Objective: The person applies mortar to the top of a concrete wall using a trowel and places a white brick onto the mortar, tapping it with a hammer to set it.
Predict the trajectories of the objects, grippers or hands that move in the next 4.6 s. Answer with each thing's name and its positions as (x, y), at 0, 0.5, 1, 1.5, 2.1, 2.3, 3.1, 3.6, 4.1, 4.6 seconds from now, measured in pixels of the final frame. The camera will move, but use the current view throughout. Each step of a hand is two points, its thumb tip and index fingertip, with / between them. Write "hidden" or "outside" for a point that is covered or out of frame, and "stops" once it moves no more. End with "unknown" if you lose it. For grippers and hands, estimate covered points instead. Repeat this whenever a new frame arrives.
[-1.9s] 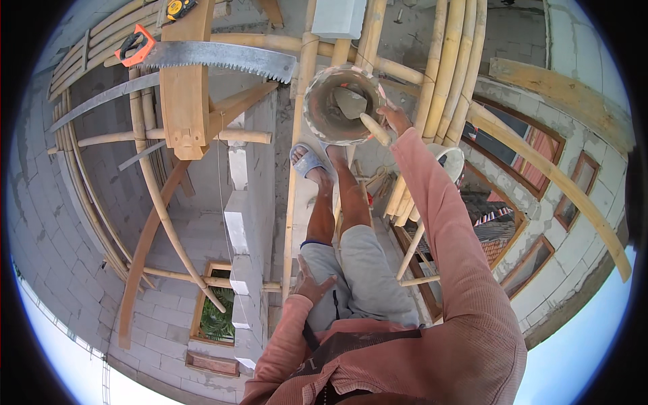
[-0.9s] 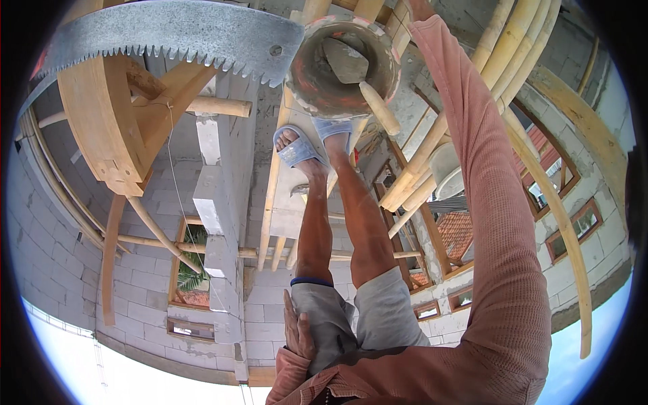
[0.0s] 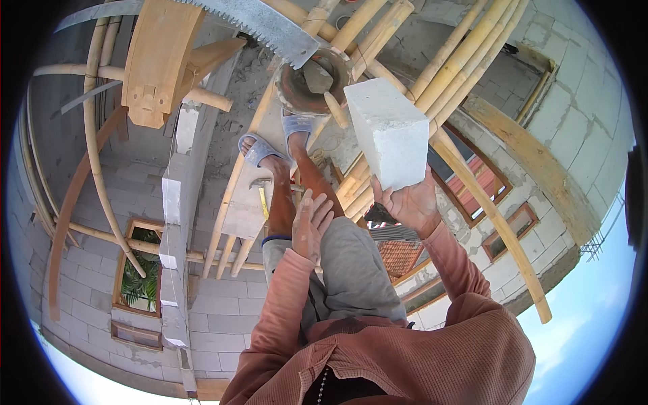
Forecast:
white concrete brick: (388, 132) (297, 220) (241, 249) (268, 281) (272, 293) (278, 299) (332, 304) (331, 297) (294, 330) (263, 351)
orange mortar bucket: (314, 81) (314, 81) (314, 81) (314, 81) (313, 79) (311, 78) (276, 168) (156, 301) (183, 349) (201, 375)
wooden-handled trowel: (326, 91) (326, 91) (326, 91) (343, 77) (262, 123) (261, 111) (281, 173) (144, 317) (148, 370) (179, 385)
left hand: (304, 203)/(312, 192) (263, 226)/(282, 205) (225, 274)/(243, 257) (252, 304)/(268, 290) (259, 315)/(275, 298) (268, 318)/(285, 301) (330, 311)/(345, 294) (334, 306)/(341, 285) (308, 336)/(308, 316) (278, 356)/(273, 342)
right hand: (420, 156)/(386, 154) (330, 250)/(288, 255) (352, 118)/(359, 113) (348, 103)/(359, 88) (291, 120)/(284, 105) (292, 117)/(288, 100) (301, 209)/(290, 171) (176, 344)/(155, 325) (177, 378)/(173, 372) (198, 395)/(197, 389)

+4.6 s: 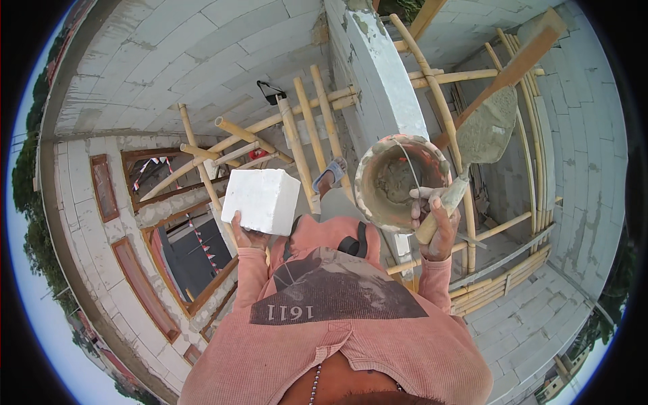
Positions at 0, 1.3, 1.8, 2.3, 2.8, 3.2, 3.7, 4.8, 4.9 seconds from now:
white concrete brick: (260, 200) (250, 87) (249, 64) (310, 30) (369, 33) (380, 33) (381, 36) (387, 33) (387, 33)
orange mortar bucket: (402, 183) (410, 78) (414, 83) (418, 85) stops
wooden-handled trowel: (468, 167) (468, 66) (484, 81) (339, 20) (387, 23) (394, 23) (392, 25) (461, 132) (456, 125)
left hand: (235, 214)/(247, 203) (224, 93)/(253, 86) (224, 67)/(254, 64) (301, 26)/(323, 37) (368, 25)/(374, 41) (378, 25)/(383, 40) (381, 24)/(385, 37) (414, 85)/(373, 69) (420, 86)/(371, 61)
right hand: (439, 200)/(432, 194) (442, 65)/(442, 70) (452, 75)/(457, 84) (310, 39)/(334, 45) (356, 37)/(373, 43) (364, 39)/(380, 44) (360, 44)/(380, 46) (446, 146)/(453, 155) (443, 138)/(451, 148)

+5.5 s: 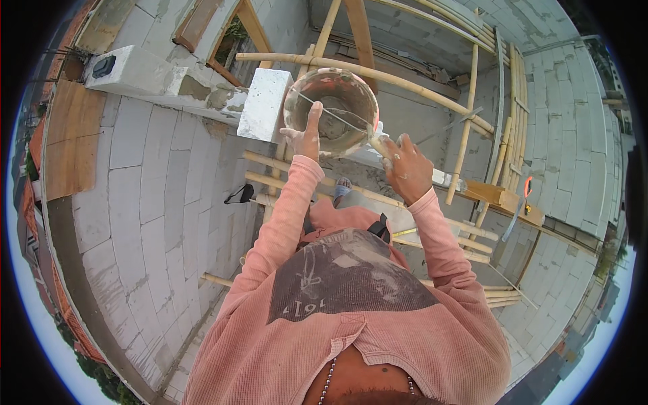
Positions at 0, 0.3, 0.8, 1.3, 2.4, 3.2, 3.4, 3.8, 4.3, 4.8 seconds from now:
orange mortar bucket: (331, 111) (333, 113) (370, 105) (371, 87) (264, 77) (166, 177) (172, 174) (182, 148) (201, 122) (211, 117)
wooden-handled trowel: (364, 132) (366, 132) (369, 96) (391, 65) (284, 105) (292, 135) (292, 143) (304, 145) (271, 117) (264, 123)
left hand: (314, 110)/(287, 127) (317, 139)/(320, 143) (341, 143)/(339, 134) (327, 117)/(323, 103) (240, 141)/(230, 122) (183, 218)/(170, 212) (187, 214)/(175, 209) (190, 197)/(180, 190) (197, 179)/(184, 163) (203, 177)/(191, 161)
right hand: (390, 161)/(390, 139) (389, 168)/(388, 145) (387, 145)/(388, 120) (424, 129)/(415, 102) (297, 139)/(283, 125) (278, 153)/(264, 152) (281, 170)/(263, 167) (291, 178)/(270, 177) (270, 170)/(248, 146) (251, 166)/(236, 137)

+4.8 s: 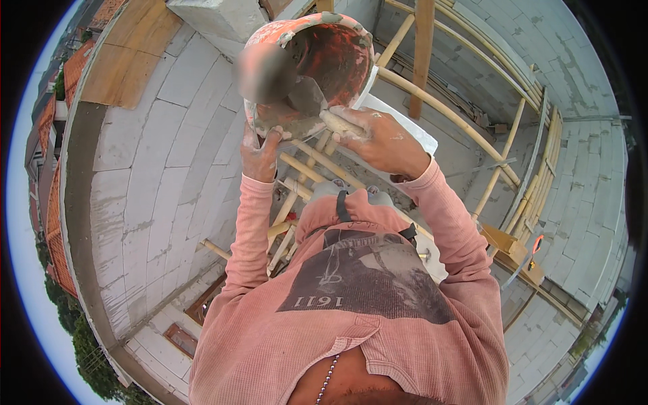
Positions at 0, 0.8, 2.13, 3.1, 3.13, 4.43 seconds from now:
white concrete brick: (367, 86) (367, 86) (367, 86) (367, 86) (367, 86) (334, 100)
orange mortar bucket: (308, 76) (218, 123) (447, 242) (388, 238) (387, 239) (400, 233)
wooden-handled trowel: (320, 109) (340, 137) (394, 244) stops
left hand: (280, 128)/(270, 110) (223, 168)/(206, 158) (432, 233)/(422, 224) (301, 184)/(268, 165) (306, 177)/(271, 156) (334, 128)/(302, 107)
right hand: (342, 133)/(336, 101) (368, 152)/(348, 145) (411, 244)/(419, 244) (382, 247)/(380, 249) (382, 248)/(380, 249) (390, 122)/(402, 110)

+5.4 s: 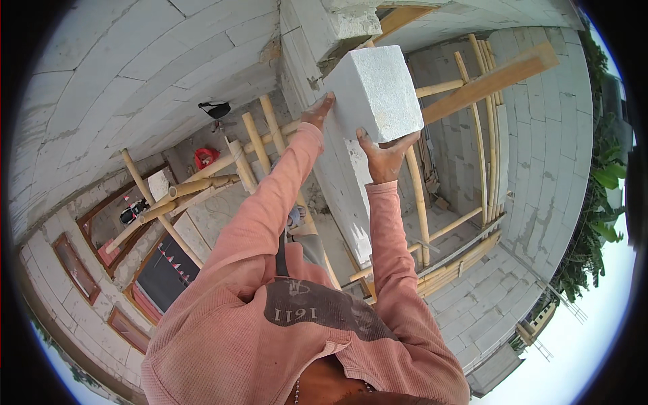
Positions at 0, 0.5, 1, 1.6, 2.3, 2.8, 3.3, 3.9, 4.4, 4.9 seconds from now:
white concrete brick: (375, 93) (367, 85) (368, 88) (364, 88) (362, 79) stops
yellow-handled claw hammer: (312, 277) (312, 277) (312, 277) (312, 277) (312, 277) (312, 277) (297, 276) (321, 312) (376, 236) (349, 171)
left hand: (332, 95)/(333, 98) (330, 86)/(327, 89) (330, 85)/(331, 85) (328, 85)/(327, 87) (287, 120)/(280, 115) (255, 214)/(254, 188) (278, 195)/(266, 167) (280, 147)/(259, 142) (365, 68)/(323, 51) (374, 79)/(340, 60)
right hand: (357, 131)/(411, 118) (352, 120)/(405, 106) (347, 121)/(405, 108) (342, 125)/(403, 116) (313, 258)/(318, 252) (300, 280)/(296, 280) (288, 267)/(283, 272) (310, 307)/(305, 306) (383, 243)/(372, 245) (360, 164)/(350, 170)

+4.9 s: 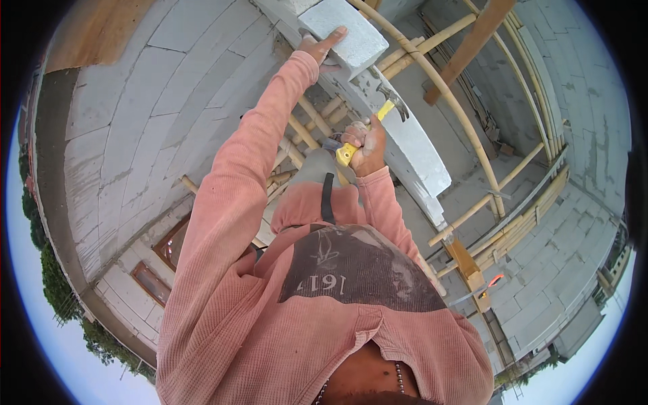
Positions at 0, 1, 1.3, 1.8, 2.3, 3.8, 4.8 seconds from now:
yellow-handled claw hammer: (373, 124) (390, 126) (391, 121) (454, 89) (399, 75) (371, 82) (374, 127)
left hand: (348, 32)/(321, 31) (351, 40)/(331, 53) (350, 42)/(330, 54) (341, 42)/(327, 53) (341, 52)/(332, 60) (312, 49)/(317, 55) (296, 46)/(304, 43)
right hand: (376, 113)/(368, 120) (386, 100)/(381, 109) (385, 104)/(381, 116) (435, 106)/(421, 123) (389, 102)/(396, 115) (370, 108)/(378, 119) (370, 131)/(355, 142)

